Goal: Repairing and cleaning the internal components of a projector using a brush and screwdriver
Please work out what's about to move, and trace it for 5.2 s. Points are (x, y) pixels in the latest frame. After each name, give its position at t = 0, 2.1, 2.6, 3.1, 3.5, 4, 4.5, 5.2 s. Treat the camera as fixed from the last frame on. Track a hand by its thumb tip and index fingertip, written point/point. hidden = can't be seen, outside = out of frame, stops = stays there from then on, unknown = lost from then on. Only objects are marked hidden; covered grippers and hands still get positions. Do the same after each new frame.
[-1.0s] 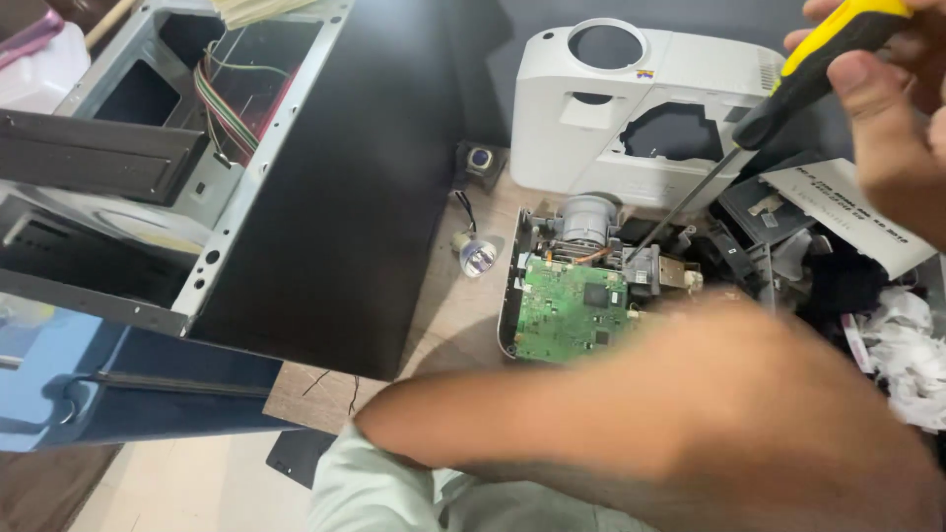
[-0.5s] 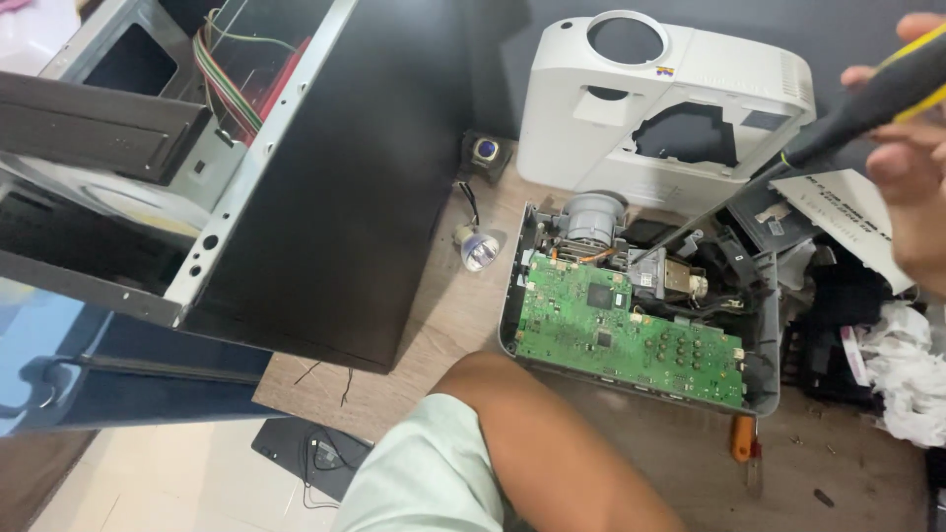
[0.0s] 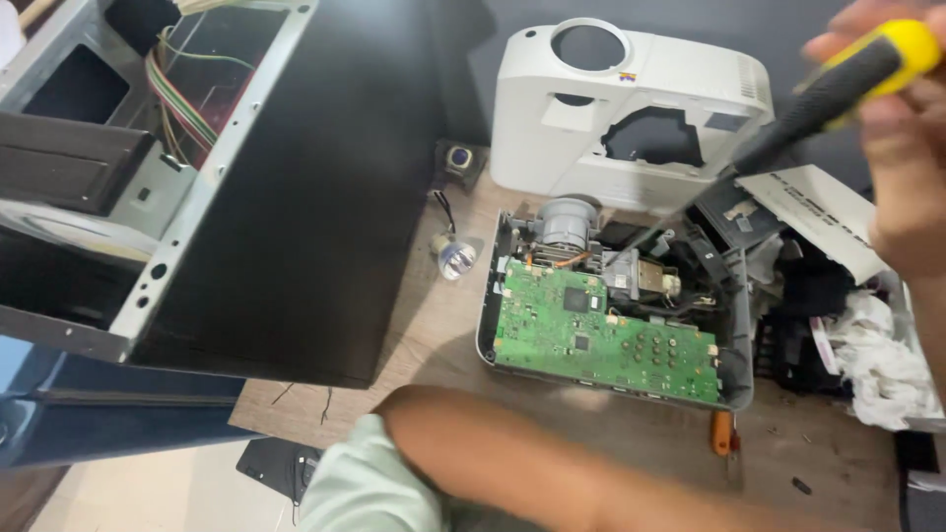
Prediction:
yellow and black screwdriver: (761, 151) (759, 139) (758, 136) (763, 143) (771, 140) (768, 129) (822, 68) (549, 235)

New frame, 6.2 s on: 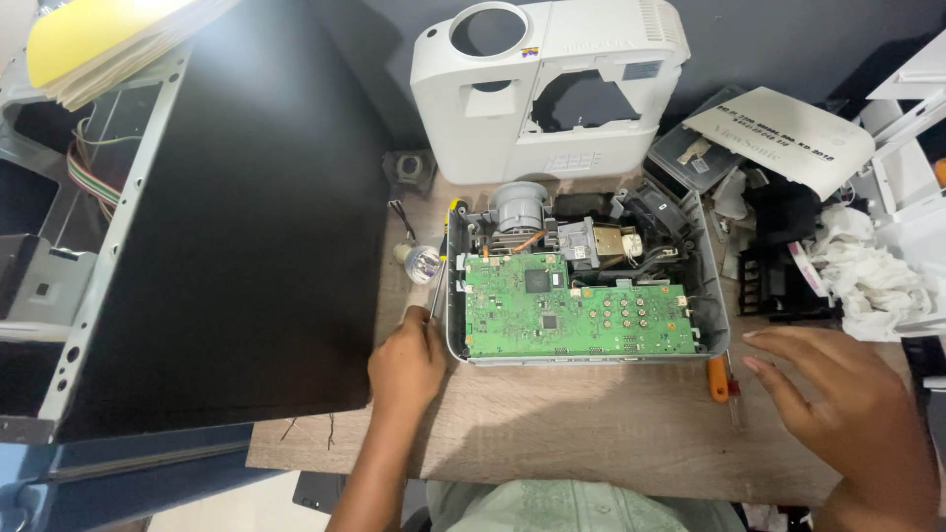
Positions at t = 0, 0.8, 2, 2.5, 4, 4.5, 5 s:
yellow and black screwdriver: (443, 259) (451, 235) stops
left hand: (429, 324)/(426, 323) (424, 308)/(422, 304) (531, 266)/(562, 261) (539, 264)/(554, 266) (496, 353)/(499, 290) (501, 358)/(503, 291) (482, 336)/(488, 285)
right hand: (752, 361)/(753, 342) (750, 360)/(752, 342) (743, 363)/(744, 352) (743, 364)/(744, 347) (592, 263)/(573, 270) (577, 248)/(576, 267) (598, 253)/(567, 264)

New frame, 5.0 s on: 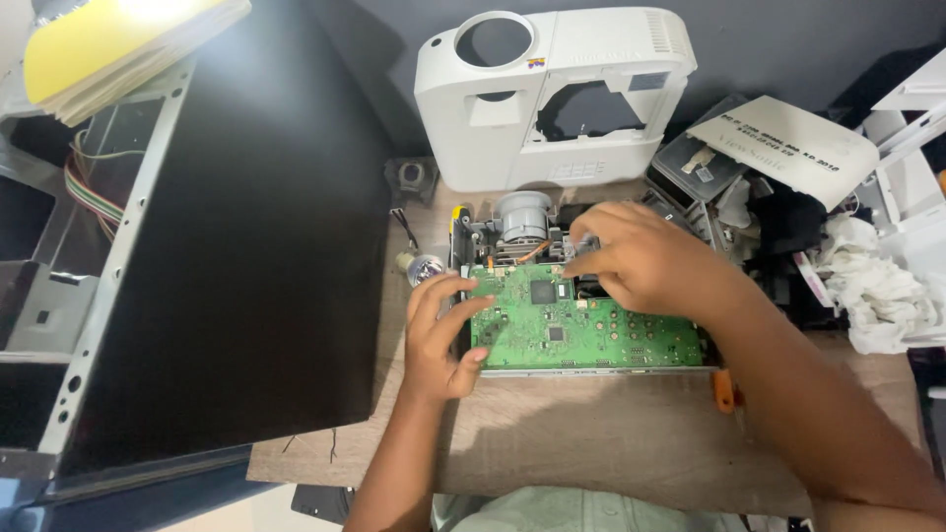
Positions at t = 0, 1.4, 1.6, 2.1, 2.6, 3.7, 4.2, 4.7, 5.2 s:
right hand: (603, 267)/(572, 278) (600, 263)/(577, 276) (601, 263)/(577, 275) (599, 264)/(577, 276) (594, 270)/(575, 277) (602, 262)/(580, 274) (598, 269)/(579, 278) (613, 265)/(585, 272) (763, 354)/(758, 335)

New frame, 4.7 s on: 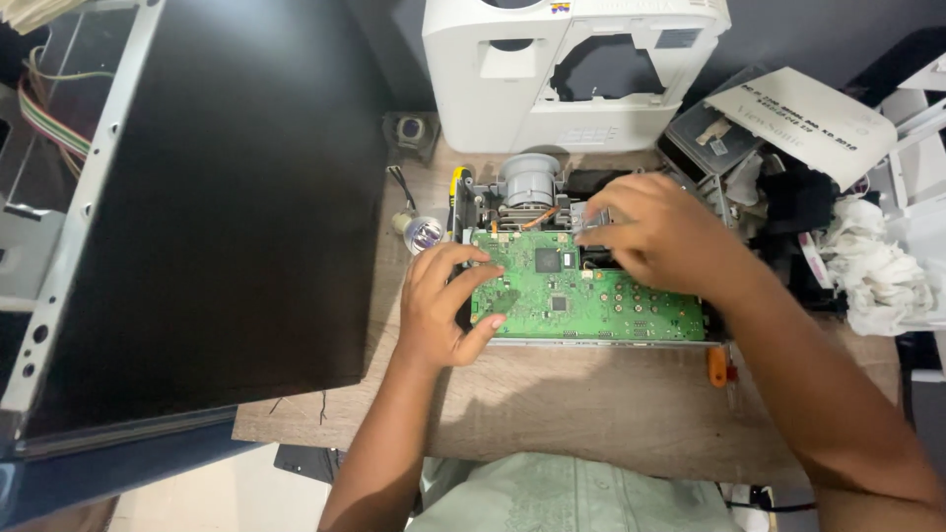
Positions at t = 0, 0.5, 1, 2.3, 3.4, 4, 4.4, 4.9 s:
orange-handled brush: (717, 364) (717, 364) hidden (703, 138) (532, 154) (530, 157) (521, 166) (533, 157)
right hand: (622, 233)/(592, 239) (759, 329)/(756, 311) (714, 364)/(736, 334) (669, 148)/(689, 132) (532, 187)/(529, 169) (528, 188)/(526, 173) (525, 187)/(533, 178) (535, 175)/(533, 166)

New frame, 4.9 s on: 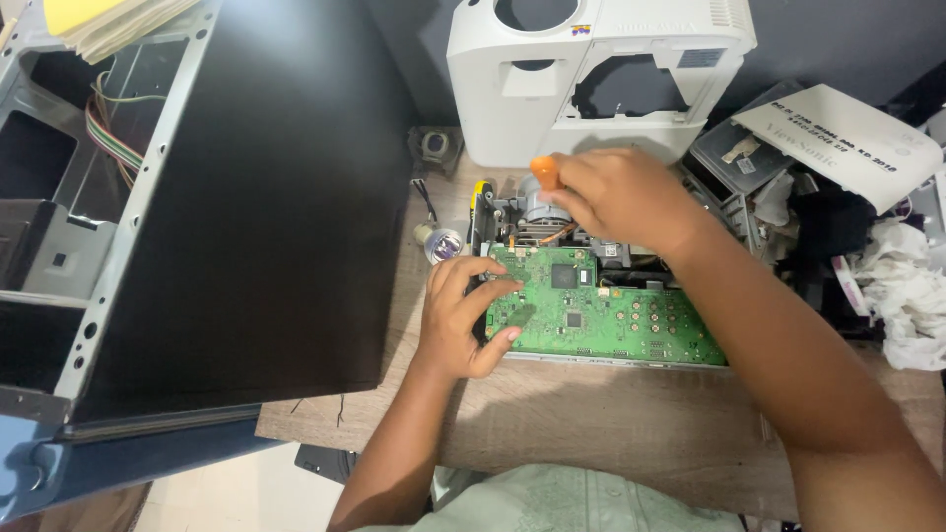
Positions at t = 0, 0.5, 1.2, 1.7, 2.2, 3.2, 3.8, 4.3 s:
orange-handled brush: (547, 177) (546, 183) (550, 179) (579, 160) (690, 165) (719, 206) (710, 205) (689, 226)
left hand: (521, 331)/(520, 288) (521, 332)/(521, 287) (521, 331)/(520, 288) (519, 330)/(520, 288) (516, 325)/(517, 285) (527, 320)/(525, 255) (502, 199)/(494, 184) (485, 216)/(487, 210)
right hand: (551, 194)/(550, 184) (555, 203)/(550, 188) (564, 204)/(564, 190) (588, 184)/(591, 171) (667, 200)/(670, 189) (684, 240)/(685, 228) (679, 226)/(686, 216) (672, 250)/(672, 243)

